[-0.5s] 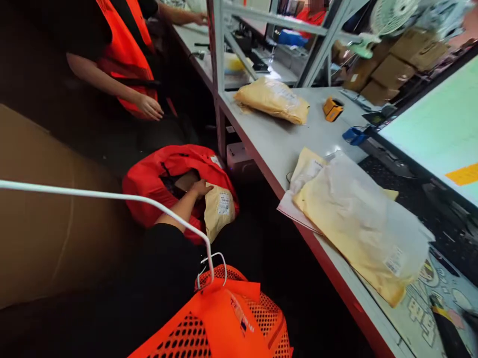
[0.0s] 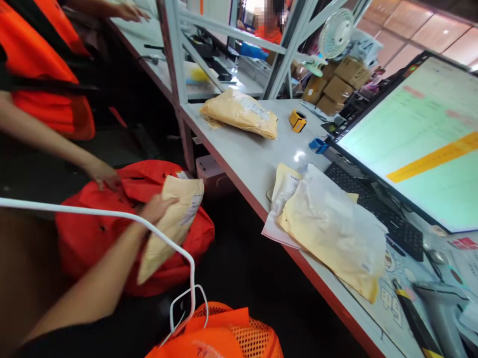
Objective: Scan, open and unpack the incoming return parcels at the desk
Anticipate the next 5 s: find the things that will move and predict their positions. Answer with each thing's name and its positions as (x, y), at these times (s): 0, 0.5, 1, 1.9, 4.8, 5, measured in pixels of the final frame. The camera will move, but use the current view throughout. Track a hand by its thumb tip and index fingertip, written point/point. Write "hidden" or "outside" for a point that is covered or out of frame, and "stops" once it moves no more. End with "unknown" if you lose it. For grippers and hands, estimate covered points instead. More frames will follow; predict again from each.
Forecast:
flat yellow Sbeauty padded mailer: (234, 175) (311, 55) (295, 131) (301, 134) stops
stack of empty white and yellow mailers: (329, 225) (329, 225) (329, 225) (331, 231) (315, 211) (310, 207)
gray handheld barcode scanner: (442, 310) (442, 310) (442, 310) (442, 300) (430, 288) (427, 286)

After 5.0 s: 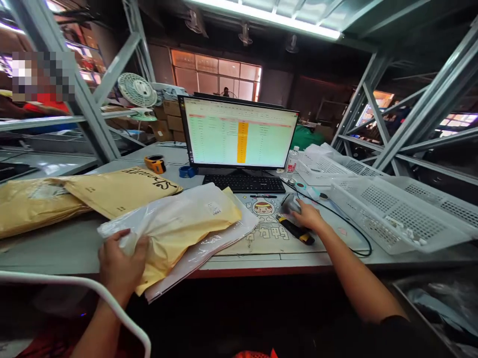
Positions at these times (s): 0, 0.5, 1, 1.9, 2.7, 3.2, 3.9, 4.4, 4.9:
stack of empty white and yellow mailers: (183, 233) (184, 235) (183, 235) (184, 235) (189, 232) (187, 224) (185, 224) (186, 225) (182, 232)
gray handheld barcode scanner: (292, 205) (291, 205) (305, 207) (292, 211) stops
black computer mouse: hidden hidden hidden (318, 216) (325, 218) (326, 217) (331, 221) stops
left hand: (151, 236)/(133, 233) (146, 238)/(132, 233) (145, 237)/(131, 233) (146, 238)/(133, 232) (145, 239)/(128, 228) (195, 250)/(193, 225) (176, 252)/(188, 234) (172, 255)/(187, 234) (165, 269)/(184, 245)
right hand: (293, 212)/(297, 200) (294, 213)/(295, 199) (314, 216)/(310, 202) (316, 215)/(325, 206) (323, 219)/(323, 209) (324, 219)/(324, 210) (265, 202)/(269, 195) (256, 191)/(261, 186) (213, 210)/(221, 197)

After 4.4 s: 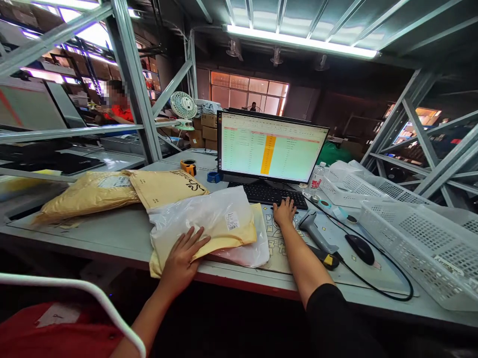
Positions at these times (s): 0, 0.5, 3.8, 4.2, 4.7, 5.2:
flat yellow Sbeauty padded mailer: (166, 188) (166, 188) (171, 224) (160, 227) (162, 221) (162, 221)
left hand: (194, 256)/(209, 238) (186, 269)/(207, 249) (200, 243)/(189, 224) (196, 240)/(191, 224) stops
right hand: (277, 204)/(281, 200) (236, 218)/(243, 206) (375, 260)/(368, 246) (352, 248)/(352, 236) (349, 249)/(348, 237) (349, 249)/(348, 237)

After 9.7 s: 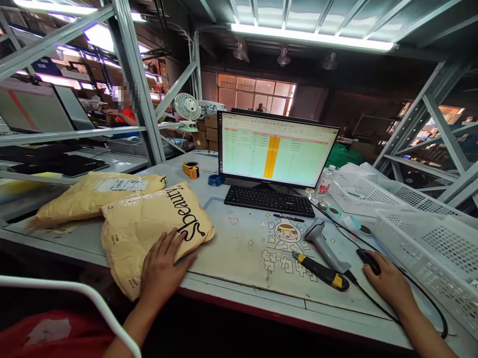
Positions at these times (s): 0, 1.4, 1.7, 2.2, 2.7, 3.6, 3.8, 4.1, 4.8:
flat yellow Sbeauty padded mailer: (153, 231) (200, 220) (209, 243) (210, 261) (217, 262) (215, 257) stops
gray handheld barcode scanner: (323, 245) (323, 245) (323, 245) (323, 245) (320, 235) (242, 289) (235, 286) (302, 234) (327, 229)
black and yellow utility knife: (321, 271) (308, 262) (310, 263) (261, 218) (269, 225) stops
left hand: (190, 251)/(184, 234) (156, 221)/(161, 222) (182, 238)/(184, 242) (183, 243)/(185, 246) (210, 249)/(208, 230) (257, 303)/(261, 279) (256, 303)/(257, 289) (254, 303)/(256, 273) (252, 298)/(255, 270)
right hand: (366, 263)/(365, 251) (310, 259)/(313, 253) (308, 268)/(310, 264) (261, 219)/(268, 219) (319, 233)/(329, 230) (259, 306)/(260, 286) (254, 299)/(254, 281) (305, 245)/(307, 236) (297, 214)/(296, 209)

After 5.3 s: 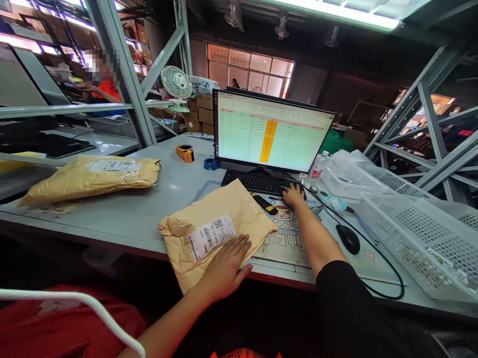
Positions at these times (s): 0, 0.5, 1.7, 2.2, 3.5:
flat yellow Sbeauty padded mailer: (217, 230) (216, 235) (202, 223) (204, 222) (172, 225)
black and yellow utility knife: (265, 204) (265, 205) (232, 206) (289, 219) (292, 256)
left hand: (249, 264)/(252, 243) (205, 265)/(231, 249) (192, 192)/(201, 185) (209, 189)/(205, 182) (111, 169)/(111, 171)
right hand: (279, 193)/(283, 186) (273, 216)/(270, 211) (246, 206)/(247, 191) (288, 224)/(292, 219) (215, 262)/(224, 269)

